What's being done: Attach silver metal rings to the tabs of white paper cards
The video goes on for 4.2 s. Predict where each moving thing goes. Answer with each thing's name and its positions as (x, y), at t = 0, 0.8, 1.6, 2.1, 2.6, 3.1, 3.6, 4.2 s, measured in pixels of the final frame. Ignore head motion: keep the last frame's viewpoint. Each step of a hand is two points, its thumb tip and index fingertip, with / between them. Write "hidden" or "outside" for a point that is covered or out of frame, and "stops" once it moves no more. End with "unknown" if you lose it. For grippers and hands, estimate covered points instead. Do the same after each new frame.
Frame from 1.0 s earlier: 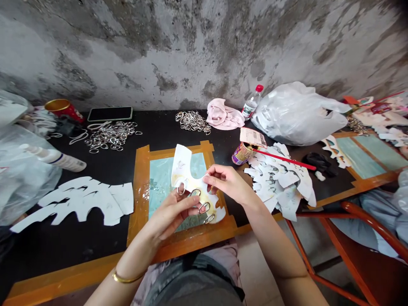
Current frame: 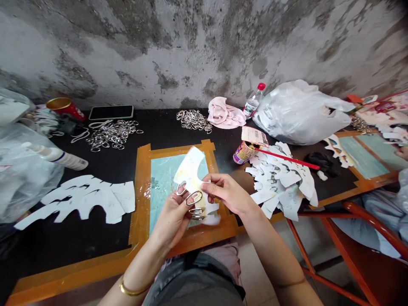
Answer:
white tabbed card with metal rings: (196, 185) (194, 185) (185, 177) (186, 177) (189, 202) (192, 179) (188, 213) (190, 202)
left hand: (199, 195)/(197, 187) (196, 196)/(193, 198) (185, 187)/(189, 186) (191, 195)/(191, 192) (194, 203)/(189, 202) (200, 203)/(192, 187) (200, 199)/(198, 200) (201, 202)/(200, 202)
right hand: (200, 189)/(204, 191) (197, 183)/(200, 186) (192, 192)/(189, 192) (198, 188)/(196, 193) (202, 203)/(203, 204) (200, 190)/(199, 191) (205, 193)/(198, 193) (196, 195)/(197, 198)

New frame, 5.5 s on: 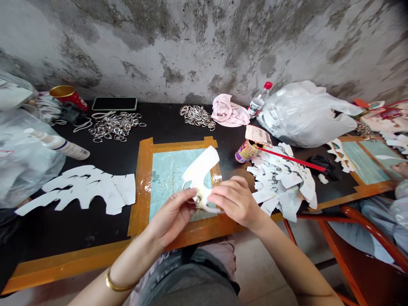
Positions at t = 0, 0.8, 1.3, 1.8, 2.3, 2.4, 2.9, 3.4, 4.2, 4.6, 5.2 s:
white tabbed card with metal rings: (201, 185) (196, 179) (201, 178) (206, 180) (203, 178) (203, 178) (208, 177) (212, 180) (214, 184) (213, 180) (203, 173)
left hand: (199, 192)/(203, 193) (201, 191)/(201, 193) (202, 187)/(205, 188) (205, 190)/(212, 191) (206, 188)/(207, 191) (206, 188)/(208, 191) (206, 189)/(210, 190) (210, 190)/(215, 192) (214, 198)/(214, 203) (216, 196)/(215, 200) (200, 177)/(198, 181)
right hand: (213, 202)/(208, 204) (205, 189)/(202, 189) (209, 185)/(206, 186) (211, 189)/(212, 191) (206, 190)/(210, 190) (208, 189)/(212, 191) (213, 195)/(205, 194) (214, 188)/(213, 190) (214, 189)/(216, 193) (215, 188)/(216, 192) (227, 178)/(234, 174)

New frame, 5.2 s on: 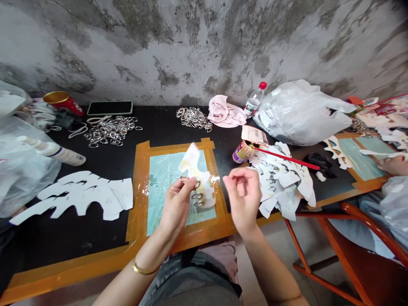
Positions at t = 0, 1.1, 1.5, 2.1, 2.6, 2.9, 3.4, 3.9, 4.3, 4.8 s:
white tabbed card with metal rings: (200, 175) (186, 169) (190, 171) (187, 171) (193, 173) (192, 172) (189, 185) (180, 174) (179, 176) (187, 180)
left hand: (196, 179)/(195, 184) (191, 178)/(189, 185) (191, 176)/(191, 180) (194, 184)/(194, 187) (199, 185)/(195, 192) (195, 184)/(195, 185) (200, 194)/(200, 191) (190, 172)/(187, 170) (190, 172)/(188, 172) (200, 186)/(198, 184)
right hand: (223, 180)/(230, 176) (192, 181)/(193, 183) (199, 183)/(201, 185) (195, 182)/(198, 184) (201, 184)/(206, 192) (202, 185)/(209, 191) (202, 195)/(208, 199) (197, 181)/(201, 180) (196, 180)/(196, 183) (203, 189)/(210, 192)

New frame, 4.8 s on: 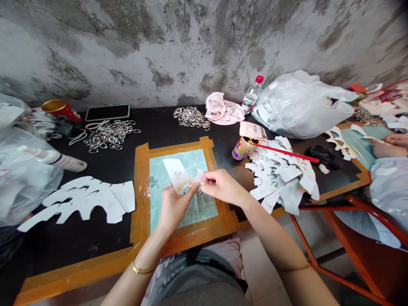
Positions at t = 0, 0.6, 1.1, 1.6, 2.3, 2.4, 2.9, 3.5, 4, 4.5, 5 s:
white tabbed card with metal rings: (186, 180) (182, 181) (181, 183) (188, 178) (182, 177) (182, 177) (183, 178) (191, 187) (186, 177) stops
left hand: (199, 186)/(197, 184) (195, 181)/(190, 178) (195, 183)/(192, 180) (198, 182)/(197, 185) (196, 181)/(194, 178) (194, 180)/(194, 179) (196, 179)/(194, 178) (199, 191)/(195, 180) (202, 185)/(202, 182) (199, 183)/(198, 183) (201, 184)/(202, 184)
right hand: (202, 188)/(209, 191) (204, 182)/(201, 174) (202, 185)/(200, 186) (203, 180)/(202, 182) (202, 180)/(202, 182) (201, 180)/(201, 183) (202, 181)/(202, 183) (202, 181)/(201, 182) (201, 181)/(201, 182) (201, 183)/(201, 182) (205, 186)/(211, 184)

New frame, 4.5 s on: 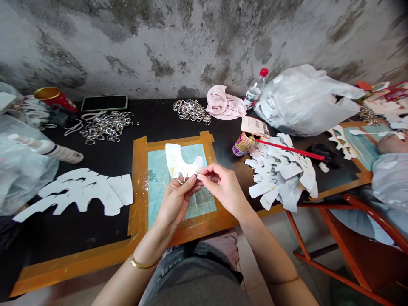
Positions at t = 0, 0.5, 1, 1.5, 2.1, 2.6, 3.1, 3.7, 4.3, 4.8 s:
white tabbed card with metal rings: (186, 169) (187, 170) (183, 171) (187, 173) (181, 183) (181, 178) (176, 178) (185, 178) (195, 174) (193, 186)
left hand: (198, 177)/(197, 177) (200, 178)/(202, 179) (197, 180)/(196, 181) (203, 185)/(203, 189) (197, 187)/(196, 188) (192, 177)/(191, 174) (187, 175)/(182, 177) (194, 188)/(191, 188) (188, 180)/(180, 162) (195, 186)/(191, 184)
right hand: (201, 177)/(201, 176) (204, 180)/(210, 179) (208, 177)/(209, 172) (206, 175)/(205, 179) (198, 182)/(203, 187) (206, 177)/(211, 176) (193, 180)/(198, 182) (195, 194)/(202, 158) (195, 188)/(199, 178) (201, 183)/(197, 184)

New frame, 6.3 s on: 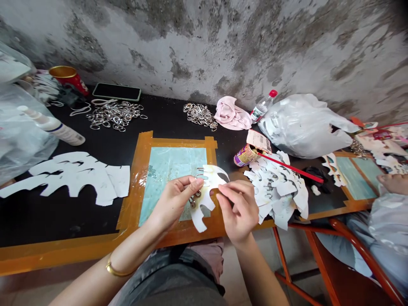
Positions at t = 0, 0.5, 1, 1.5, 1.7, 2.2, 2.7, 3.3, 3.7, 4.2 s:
white tabbed card with metal rings: (206, 189) (210, 186) (208, 196) (212, 191) (212, 193) (218, 191) (216, 195) (216, 203) (213, 210) (212, 212)
left hand: (203, 181)/(199, 193) (206, 186)/(204, 198) (212, 185)/(210, 197) (215, 197)/(210, 195) (213, 196)/(207, 197) (216, 197)/(210, 188) (208, 191)/(206, 188) (206, 197)/(206, 202) (208, 206)/(203, 212) (206, 208)/(208, 214)
right hand: (218, 195)/(218, 187) (217, 194)/(214, 188) (223, 203)/(217, 199) (219, 210)/(217, 207) (218, 211)/(215, 207) (214, 198)/(215, 186) (217, 193)/(213, 195) (216, 197)/(215, 203) (215, 205)/(214, 211) (211, 208)/(212, 208)

